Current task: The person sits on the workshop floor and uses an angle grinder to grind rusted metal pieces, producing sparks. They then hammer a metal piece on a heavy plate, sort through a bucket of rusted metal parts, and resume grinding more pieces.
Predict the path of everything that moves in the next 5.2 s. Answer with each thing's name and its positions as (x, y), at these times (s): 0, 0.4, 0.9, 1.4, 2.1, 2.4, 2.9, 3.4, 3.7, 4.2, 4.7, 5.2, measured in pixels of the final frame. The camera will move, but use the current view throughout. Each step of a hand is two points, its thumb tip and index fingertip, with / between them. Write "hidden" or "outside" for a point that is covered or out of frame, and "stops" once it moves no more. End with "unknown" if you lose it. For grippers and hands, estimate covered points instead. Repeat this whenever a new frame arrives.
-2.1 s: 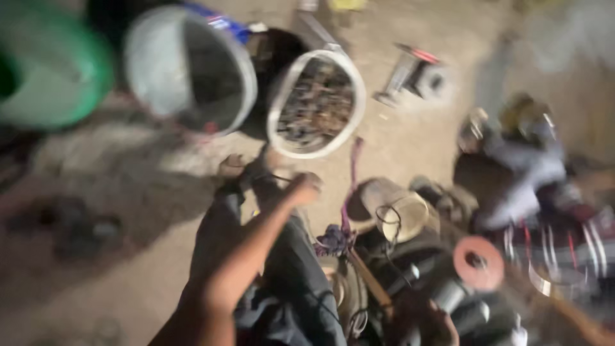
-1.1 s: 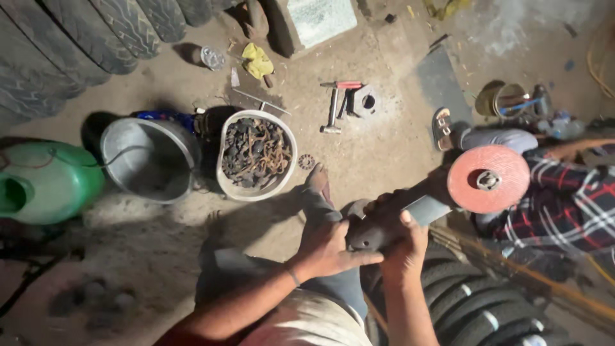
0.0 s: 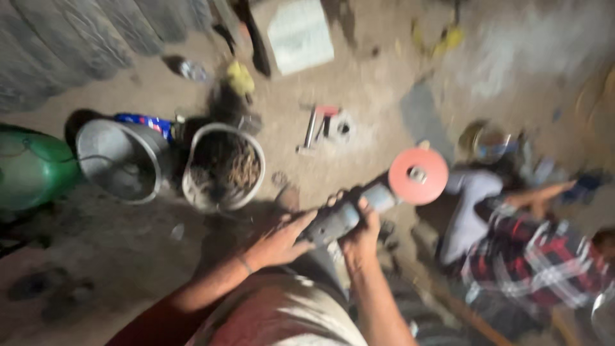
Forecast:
angle grinder with red disc: (373, 201) (344, 119) (269, 8) outside outside outside (244, 76) (277, 200) (286, 191) (287, 153) (278, 204) (244, 175)
left hand: (315, 246)/(316, 207) (294, 189)/(282, 164) (208, 183)/(197, 175) (257, 67)/(249, 51) (294, 90)/(284, 89) (324, 123)/(317, 128) (396, 131)/(384, 132) (382, 82)/(380, 79) (334, 12)/(321, 12) (311, 94)/(315, 91) (349, 141)/(353, 144) (340, 137)/(346, 146)
right hand: (361, 201)/(353, 190) (308, 142)/(310, 114) (262, 52)/(246, 11) outside outside outside (264, 85)/(249, 91) (292, 195)/(283, 203) (298, 184)/(293, 186) (292, 148)/(292, 145) (281, 198)/(283, 198) (254, 176)/(255, 179)

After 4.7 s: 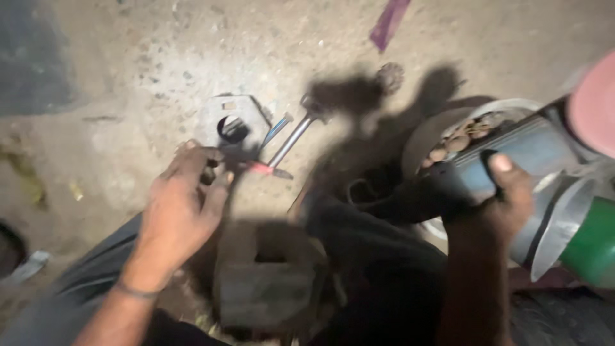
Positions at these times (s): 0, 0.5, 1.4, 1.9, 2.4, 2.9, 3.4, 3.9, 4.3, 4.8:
angle grinder with red disc: (519, 159) (563, 315) (613, 314) outside (614, 277) (588, 253) (582, 243) outside (582, 261) (582, 241)
rusty bent metal lever: hidden hidden hidden hidden (462, 183) (358, 164) (263, 116) (280, 179) stops
left hand: (228, 182)/(217, 160) (267, 261)/(258, 238) (271, 225)/(278, 202) (420, 171)/(440, 163) (439, 158)/(445, 153) (361, 128)/(354, 116) (274, 122)/(268, 115) (368, 143)/(382, 124) (435, 232)/(477, 196) (419, 232)/(457, 202)
right hand: (491, 164)/(476, 150) (551, 311)/(536, 279) outside outside/(612, 269) outside outside/(602, 241) outside/(597, 231) outside (570, 294)/(565, 248) (551, 287)/(553, 240)

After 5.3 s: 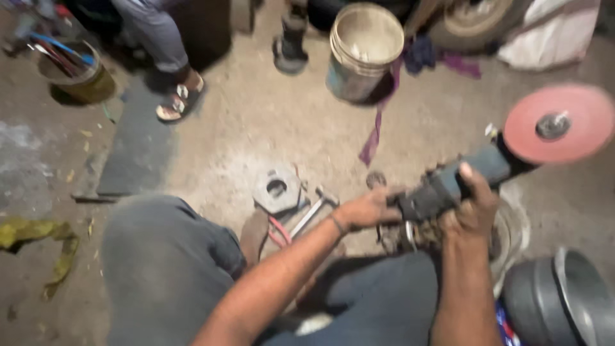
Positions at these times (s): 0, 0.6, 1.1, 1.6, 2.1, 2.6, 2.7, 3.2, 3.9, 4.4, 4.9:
angle grinder with red disc: (479, 170) (509, 227) (499, 245) (481, 205) (482, 205) (460, 178) (450, 181) (349, 206) (317, 219) stops
rusty bent metal lever: (304, 188) (303, 188) (303, 188) (311, 188) (315, 189) (292, 191) stops
left hand: (405, 219)/(417, 195) (306, 172)/(307, 167) (294, 183)/(294, 179) (302, 186)/(302, 182) (312, 178)/(310, 179) (283, 196)/(283, 192) (281, 199)/(282, 194) (288, 204)/(284, 201) (287, 212)/(287, 212) stops
right hand: (467, 171)/(461, 157) (519, 224)/(509, 215) (521, 233)/(504, 229) (485, 206)/(473, 197) (483, 205)/(475, 198) (439, 179)/(439, 171) (427, 183)/(433, 175) (334, 209)/(340, 210) (307, 227)/(307, 230) stops

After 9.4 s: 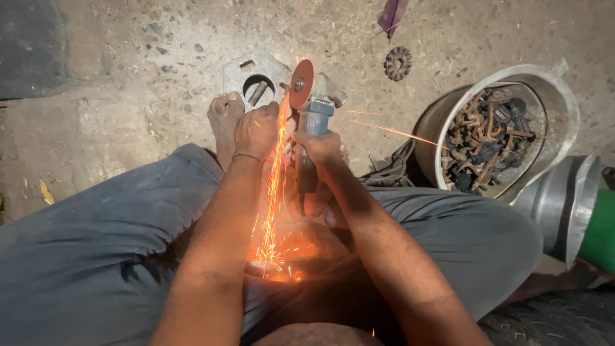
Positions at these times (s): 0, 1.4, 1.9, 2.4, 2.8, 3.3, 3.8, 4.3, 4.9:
angle grinder with red disc: (313, 121) (325, 111) (338, 116) (331, 115) (328, 116) (326, 118) (325, 118) (320, 121) (315, 122)
left hand: (273, 115)/(272, 113) (275, 113)/(273, 112) (281, 107)/(273, 108) (284, 100)/(276, 95) (272, 82)/(265, 83) (269, 93)/(262, 93) (279, 108)/(270, 113) (283, 106)/(285, 116) (280, 102)/(287, 113)
right hand: (295, 134)/(298, 138) (307, 122)/(311, 124) (320, 122)/(321, 123) (314, 123)/(316, 124) (309, 124)/(312, 124) (308, 126)/(310, 127) (308, 128)/(310, 130) (305, 132)/(305, 134) (301, 133)/(304, 134)

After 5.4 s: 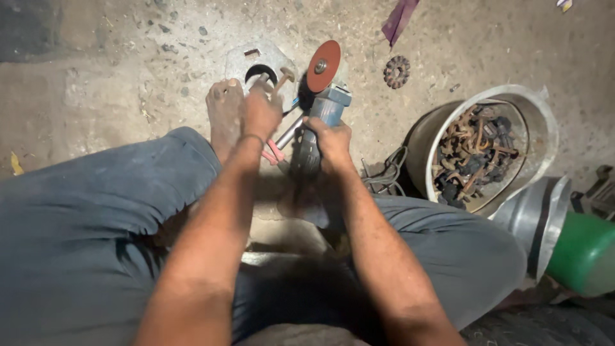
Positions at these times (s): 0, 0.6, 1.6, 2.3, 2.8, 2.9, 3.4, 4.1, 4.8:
angle grinder with red disc: (325, 111) (323, 128) (319, 133) (316, 134) stops
rusty bent metal lever: (280, 84) (274, 74) (287, 69) (288, 71) (287, 70) (287, 70) (288, 71) (288, 72) hidden
left hand: (284, 83)/(275, 88) (273, 55)/(280, 51) (285, 46)/(293, 45) (279, 51)/(289, 51) (276, 54)/(290, 47) (278, 53)/(290, 46) (277, 53)/(290, 46) (282, 49)/(291, 47) unknown
right hand: (307, 120)/(309, 121) (309, 135)/(312, 133) (303, 143)/(309, 140) (301, 144)/(305, 141) (299, 144)/(304, 142) stops

